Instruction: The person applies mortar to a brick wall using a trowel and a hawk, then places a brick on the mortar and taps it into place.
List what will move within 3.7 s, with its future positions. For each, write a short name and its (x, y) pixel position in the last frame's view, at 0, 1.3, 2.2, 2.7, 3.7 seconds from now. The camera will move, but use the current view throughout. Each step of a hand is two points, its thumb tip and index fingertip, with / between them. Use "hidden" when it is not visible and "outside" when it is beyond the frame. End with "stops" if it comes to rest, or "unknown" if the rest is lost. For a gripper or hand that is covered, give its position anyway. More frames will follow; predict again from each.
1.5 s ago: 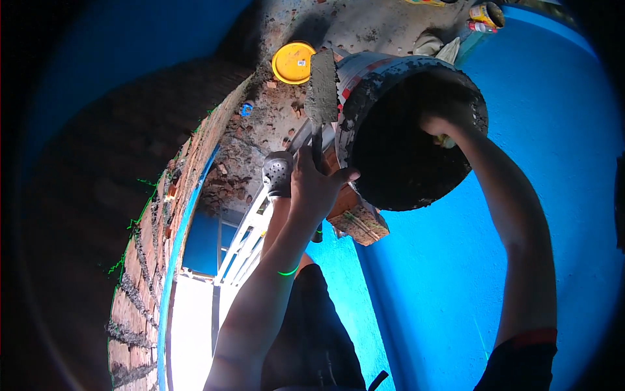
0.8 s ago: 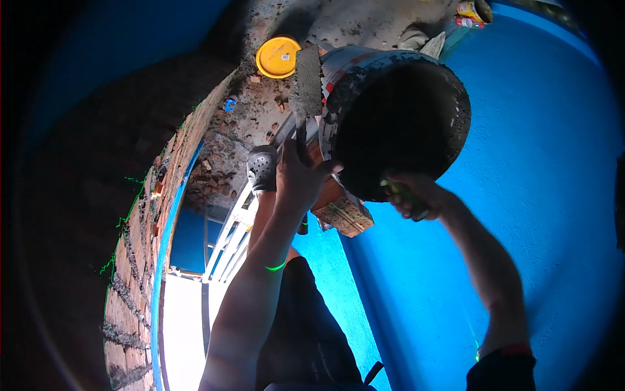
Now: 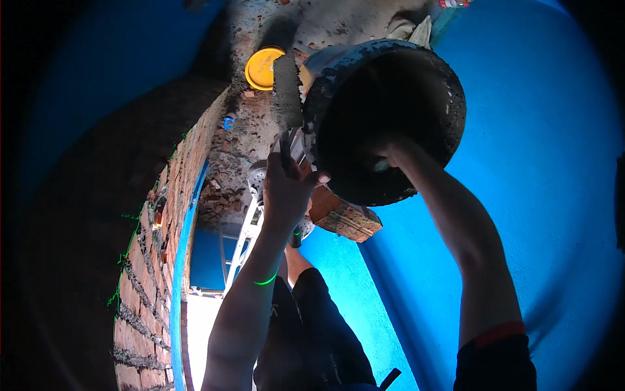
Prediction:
wide trowel with green handle: (376, 156) hidden hidden (357, 142) (355, 137)
right hand: (362, 143)/(360, 144) (343, 131)/(346, 131) (372, 133)/(374, 123) (347, 126)/(340, 125) (343, 114)/(343, 117)

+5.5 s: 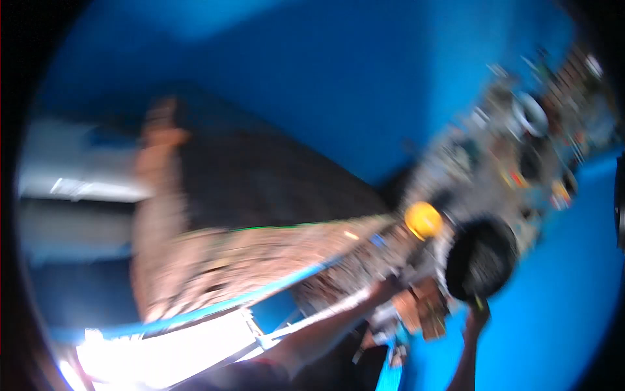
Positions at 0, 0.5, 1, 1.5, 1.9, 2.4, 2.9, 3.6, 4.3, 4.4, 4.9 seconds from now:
narrow all-metal brick trowel: (410, 271) (329, 336) (142, 248) (141, 187) (136, 206) (144, 185) (156, 215) (151, 259) (138, 261) stops
wide trowel with green handle: (482, 274) (473, 369) (202, 315) (145, 121) (170, 177) (201, 77) (260, 101) (185, 32) (191, 80) (175, 30) (181, 29)
left hand: (399, 282)/(393, 280) (314, 376)/(324, 369) (187, 376)/(164, 321) (153, 246)/(148, 206) (151, 302)/(143, 257) (154, 281)/(146, 236) (159, 323)/(149, 281) (159, 334)/(158, 304) (148, 332)/(149, 309) (146, 330)/(151, 315) (143, 334)/(145, 323)
right hand: (470, 302)/(471, 298) outside outside (169, 242)/(157, 192) (212, 366)/(199, 340) (263, 153)/(240, 81) (383, 258)/(353, 158) (316, 33)/outside (384, 94)/(307, 37) (310, 42)/outside outside/(335, 29)

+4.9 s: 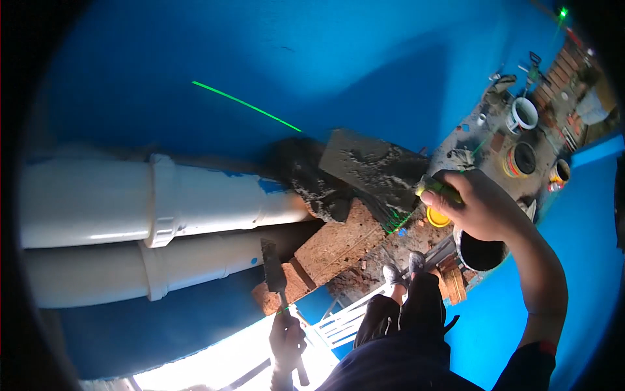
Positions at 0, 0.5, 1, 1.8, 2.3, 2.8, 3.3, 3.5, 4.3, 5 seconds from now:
narrow all-metal brick trowel: (276, 277) (274, 290) (276, 298) (254, 321) (260, 310) (296, 273) hidden hidden hidden (327, 239)
wide trowel with green handle: (386, 174) (319, 152) (346, 197) (363, 156) (411, 221) (482, 265) (486, 244) (485, 266) (474, 249) (488, 249)
left hand: (294, 323)/(293, 315) (299, 335)/(296, 321) (302, 342)/(292, 324) (280, 354)/(279, 345) (288, 348)/(281, 334) (294, 293)/(290, 289) (300, 257)/(300, 252) (314, 245)/(313, 241) (318, 245)/(316, 242) (319, 276)/(309, 275)
right hand: (426, 199)/(437, 195) (333, 135)/(359, 131) (371, 174)/(402, 173) (404, 135)/(406, 165) (461, 214)/(454, 235) (489, 275)/(488, 286) (485, 258)/(486, 259) (476, 256)/(479, 257) (472, 249)/(476, 252) (491, 277)/(493, 280)

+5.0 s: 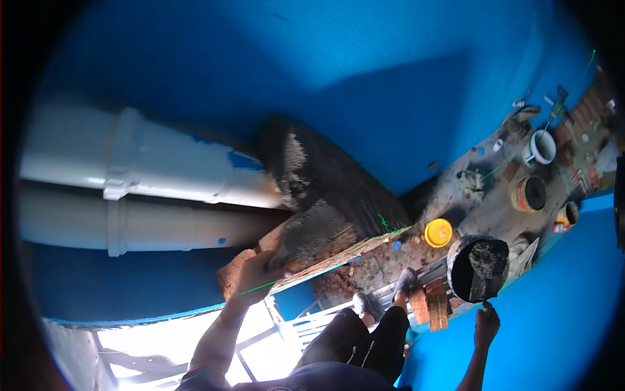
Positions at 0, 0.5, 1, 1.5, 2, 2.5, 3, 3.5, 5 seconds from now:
narrow all-metal brick trowel: (305, 235) (256, 286) (257, 311) (212, 255) hidden hidden hidden (224, 260) (288, 352)
wide trowel with green handle: (485, 279) (381, 217) (436, 190) (485, 290) (484, 278) (483, 269) (482, 261) (497, 275) (236, 247)
left hand: (287, 273)/(277, 270) (248, 319)/(246, 322) (253, 335)/(249, 340) (267, 275)/(268, 280) (298, 247)/(298, 250) (292, 246)/(293, 246) (278, 254)/(279, 252) (241, 282)/(243, 282) (292, 365)/(295, 373)
right hand: (483, 310)/(484, 314) (436, 285)/(447, 270) (450, 272)/(461, 258) (487, 297)/(485, 312) (469, 286)/(471, 289) (465, 274)/(469, 276) (471, 273)/(477, 272) (478, 301)/(484, 294) (273, 312)/(287, 296)

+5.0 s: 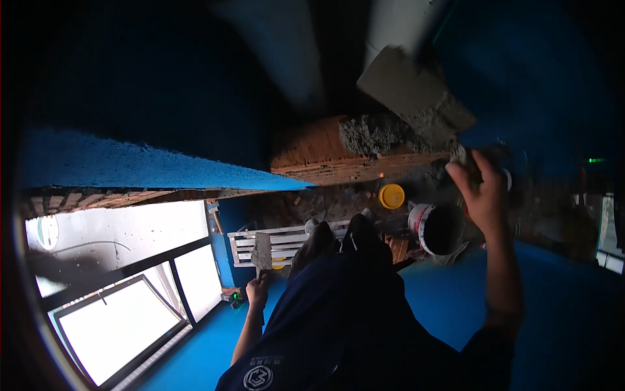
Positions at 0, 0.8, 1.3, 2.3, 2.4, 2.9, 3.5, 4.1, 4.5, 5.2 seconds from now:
narrow all-metal brick trowel: (262, 256) (235, 255) (264, 284) (255, 267) (254, 268) (250, 261) (253, 264) (258, 270) (266, 270) (248, 259)
wide trowel with green handle: (428, 106) (391, 158) (388, 165) (442, 161) (449, 156) (486, 152) (474, 157) (457, 123) (460, 143) (443, 151)
left hand: (266, 274)/(265, 284) (241, 275)/(242, 284) (273, 302)/(273, 308) (261, 287)/(261, 295) (260, 288)/(260, 296) (255, 284)/(256, 291) (257, 285)/(255, 292) (262, 289)/(262, 297) (271, 290)/(271, 298) (250, 281)/(248, 288)
right hand: (455, 167)/(465, 159) (436, 182)/(414, 193) (429, 192)/(412, 203) (482, 193)/(462, 202) (482, 189)/(463, 196) (513, 186)/(496, 191) (501, 174)/(491, 185) (487, 127)/(480, 143) (502, 151)/(491, 170) (485, 169)/(465, 185)

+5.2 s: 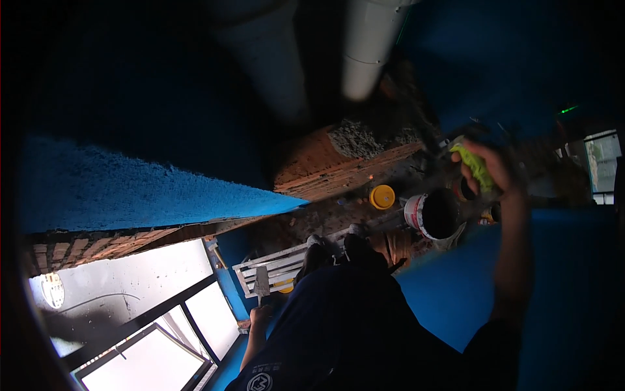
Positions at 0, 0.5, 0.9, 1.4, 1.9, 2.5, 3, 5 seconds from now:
narrow all-metal brick trowel: (262, 285) (259, 273) (253, 277) (254, 291) (244, 275) (243, 283) (252, 277) (439, 191)
wide trowel with green handle: (428, 137) (372, 173) (408, 89) (380, 139) (404, 168) (365, 174) (342, 155) hidden
left hand: (268, 306)/(268, 313) (264, 297)/(261, 302) (263, 300)/(262, 302) (264, 312)/(260, 313) (246, 297)/(246, 303) (246, 306)/(245, 311) (257, 298)/(257, 305) (429, 194)/(424, 193)
right hand: (467, 142)/(453, 160) (422, 180)/(407, 196) (450, 123)/(440, 102) (400, 178)/(401, 158) (363, 199)/(365, 195) (322, 215)/(327, 210) (333, 213)/(345, 209) (419, 237)/(419, 238)

